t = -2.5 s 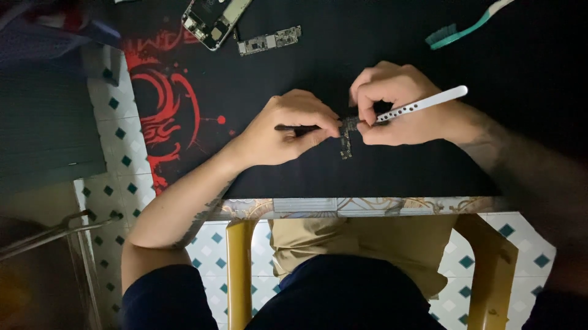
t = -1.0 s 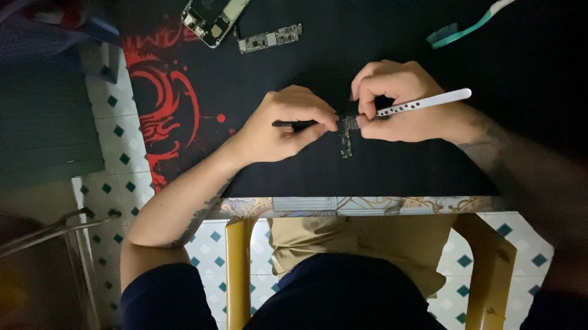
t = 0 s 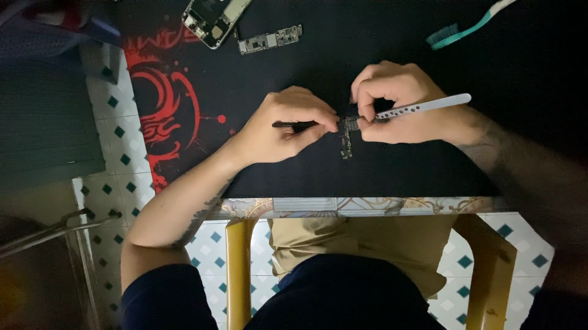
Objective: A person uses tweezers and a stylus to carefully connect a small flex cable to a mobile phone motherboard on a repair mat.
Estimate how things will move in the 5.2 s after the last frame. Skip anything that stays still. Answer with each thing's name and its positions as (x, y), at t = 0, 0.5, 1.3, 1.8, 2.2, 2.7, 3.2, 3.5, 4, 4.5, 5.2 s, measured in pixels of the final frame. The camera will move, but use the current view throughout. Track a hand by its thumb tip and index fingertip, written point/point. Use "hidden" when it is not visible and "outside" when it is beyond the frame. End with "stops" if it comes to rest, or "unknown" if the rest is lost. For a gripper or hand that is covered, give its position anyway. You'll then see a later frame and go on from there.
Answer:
silver perforated tweezers: (416, 108) (415, 110) (415, 107) (416, 103) (417, 102) (419, 104) (424, 89) (414, 102) (415, 107) stops
right hand: (363, 124)/(376, 121) (361, 125)/(361, 123) (360, 122)/(365, 122) (364, 122)/(365, 120) (359, 122)/(368, 119) (355, 113)/(362, 110) (357, 94)/(356, 87) (357, 122)/(363, 111) (360, 129)/(371, 123) stops

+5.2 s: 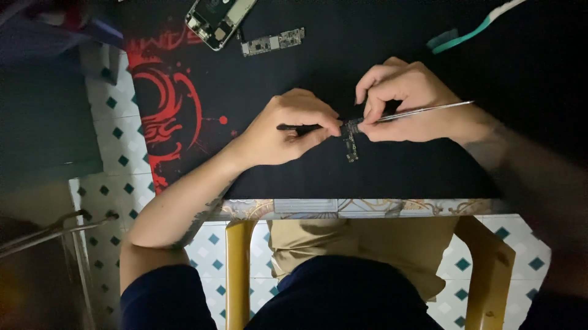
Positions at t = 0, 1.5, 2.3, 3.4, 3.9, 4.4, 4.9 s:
right hand: (362, 133)/(373, 127) (363, 130)/(373, 125) (364, 128)/(376, 125) (369, 119)/(374, 123) stops

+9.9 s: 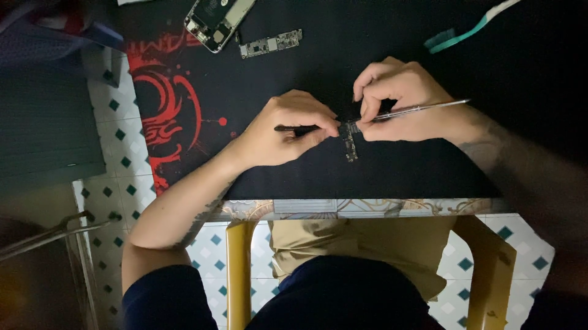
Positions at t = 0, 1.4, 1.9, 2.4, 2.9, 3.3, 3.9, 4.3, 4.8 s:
silver perforated tweezers: (415, 109) (445, 67) (448, 67) (443, 82) (427, 83) (412, 90) (417, 90) (423, 91) (427, 85)
black stylus tool: (303, 128) (301, 124) hidden hidden hidden (362, 49) (350, 44) stops
L-shaped phone motherboard: (352, 128) (374, 119) stops
left hand: (335, 134)/(338, 135) (331, 115)/(335, 116) (320, 93)/(339, 86) (328, 89)/(330, 81) (376, 72)/(382, 62) (381, 59)/(384, 46) (379, 61)/(372, 60) (376, 57)/(377, 59) (375, 54)/(366, 65)
right hand: (360, 128)/(371, 123) (375, 54)/(387, 65) (398, 41)/(402, 45) (402, 70)/(401, 58) (385, 78)/(384, 62) (369, 75)/(373, 61) (368, 74)/(378, 71) (369, 79)/(376, 76) (374, 75)/(378, 76)

